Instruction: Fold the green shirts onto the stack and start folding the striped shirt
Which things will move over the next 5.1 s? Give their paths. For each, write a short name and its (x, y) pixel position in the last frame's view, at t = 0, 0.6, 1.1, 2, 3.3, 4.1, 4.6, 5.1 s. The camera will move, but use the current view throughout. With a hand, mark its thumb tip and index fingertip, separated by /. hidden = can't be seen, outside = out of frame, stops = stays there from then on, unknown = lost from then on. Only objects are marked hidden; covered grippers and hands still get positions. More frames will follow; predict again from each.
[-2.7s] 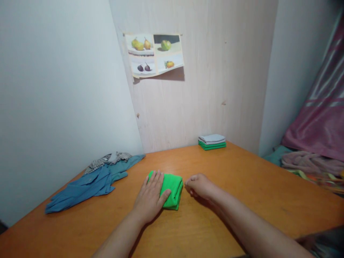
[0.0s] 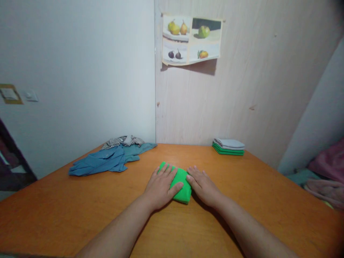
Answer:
folded green shirt: (175, 183) (173, 184) (178, 186) (180, 188) (180, 190) (178, 189) (175, 190) (179, 187)
left hand: (182, 186)/(178, 171) (162, 173)/(165, 166) (161, 171)/(160, 175) (164, 180)/(167, 178) (164, 174)/(168, 175) (167, 176)/(166, 173) (172, 161)/(173, 160) (174, 176)/(169, 167)
right hand: (187, 178)/(186, 171) (174, 170)/(183, 165) (175, 172)/(184, 167) (179, 179)/(186, 170) (176, 189)/(184, 173) (173, 189)/(184, 173) (169, 187)/(181, 171) (181, 176)/(186, 170)

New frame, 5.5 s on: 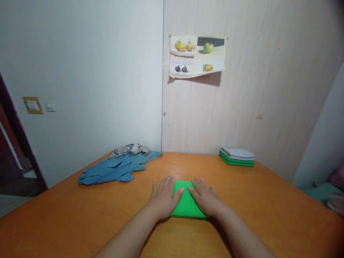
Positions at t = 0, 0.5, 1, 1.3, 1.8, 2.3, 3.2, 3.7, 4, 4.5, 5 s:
folded green shirt: (186, 200) (188, 198) (187, 199) (187, 199) (183, 199) (183, 197) (183, 194) (191, 208) (201, 223) (203, 234) (202, 241)
left hand: (182, 189)/(174, 178) (183, 192)/(173, 178) (184, 193)/(174, 177) (184, 193)/(174, 177) (183, 192)/(173, 177) (165, 170)/(161, 165) (197, 225)/(196, 195) unknown
right hand: (189, 188)/(192, 181) (194, 179)/(190, 183) (194, 182)/(191, 182) (193, 181)/(193, 176) (187, 189)/(187, 180) (212, 185)/(206, 188) (206, 211)/(207, 217) (210, 201)/(213, 183) (220, 213)/(208, 187) (220, 221)/(208, 201) (220, 231)/(220, 192)

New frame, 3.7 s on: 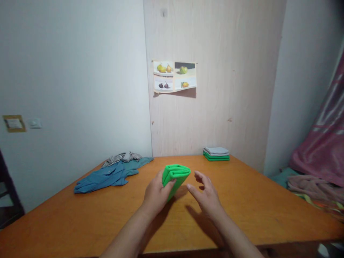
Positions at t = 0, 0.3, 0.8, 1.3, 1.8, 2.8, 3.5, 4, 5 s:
folded green shirt: (177, 195) (182, 200) (183, 206) (182, 211) (183, 214) (183, 213) (187, 216) (186, 217) (192, 223)
right hand: (189, 186)/(193, 174) (192, 188)/(187, 175) (191, 192)/(186, 184) (192, 199)/(194, 177) (195, 208)/(191, 193) (204, 202)/(207, 196) (203, 204)/(211, 204) (201, 201)/(198, 199) (204, 202)/(201, 197)

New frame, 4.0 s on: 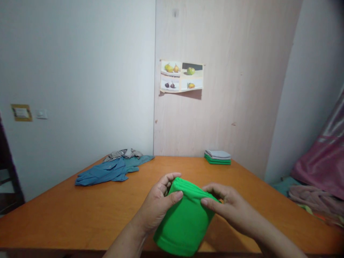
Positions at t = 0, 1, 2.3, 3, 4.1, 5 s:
folded green shirt: (186, 216) (193, 224) (185, 205) stops
left hand: (183, 194)/(180, 177) (188, 199)/(188, 184) (165, 201)/(161, 203) (184, 189)/(186, 185) (202, 210)/(197, 192) (161, 176)/(165, 175)
right hand: (203, 202)/(199, 200) (205, 203)/(202, 198) (198, 186)/(199, 193) (195, 204)/(193, 192) (197, 207)/(195, 192) (189, 185)/(189, 177)

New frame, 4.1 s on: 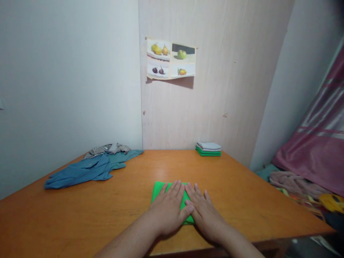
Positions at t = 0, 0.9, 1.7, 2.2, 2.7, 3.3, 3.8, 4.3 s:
folded green shirt: (174, 203) (174, 205) (168, 207) (168, 207) (171, 206) stops
left hand: (191, 207)/(187, 188) (147, 174)/(153, 172) (154, 193)/(154, 194) (155, 195)/(156, 193) (158, 199)/(162, 184) (159, 190)/(161, 189) (158, 194)/(164, 184) (159, 189)/(163, 189)
right hand: (187, 204)/(185, 188) (178, 182)/(179, 172) (173, 200)/(178, 184) (174, 201)/(178, 185) (176, 204)/(178, 185) (175, 205)/(177, 186) stops

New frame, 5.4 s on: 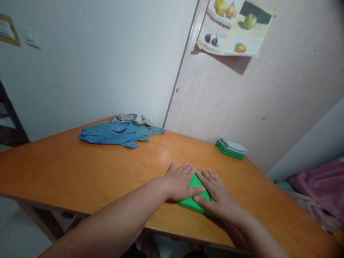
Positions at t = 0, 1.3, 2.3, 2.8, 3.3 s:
folded green shirt: (197, 194) (199, 192) (209, 192) (205, 189) (214, 188)
left hand: (208, 191)/(199, 172) (209, 201)/(205, 178) (208, 207)/(204, 198) (201, 204)/(199, 205) (209, 200)/(208, 200)
right hand: (197, 200)/(198, 175) (206, 184)/(207, 172) (241, 185)/(228, 180) (240, 216)/(232, 218) (221, 195)/(210, 191)

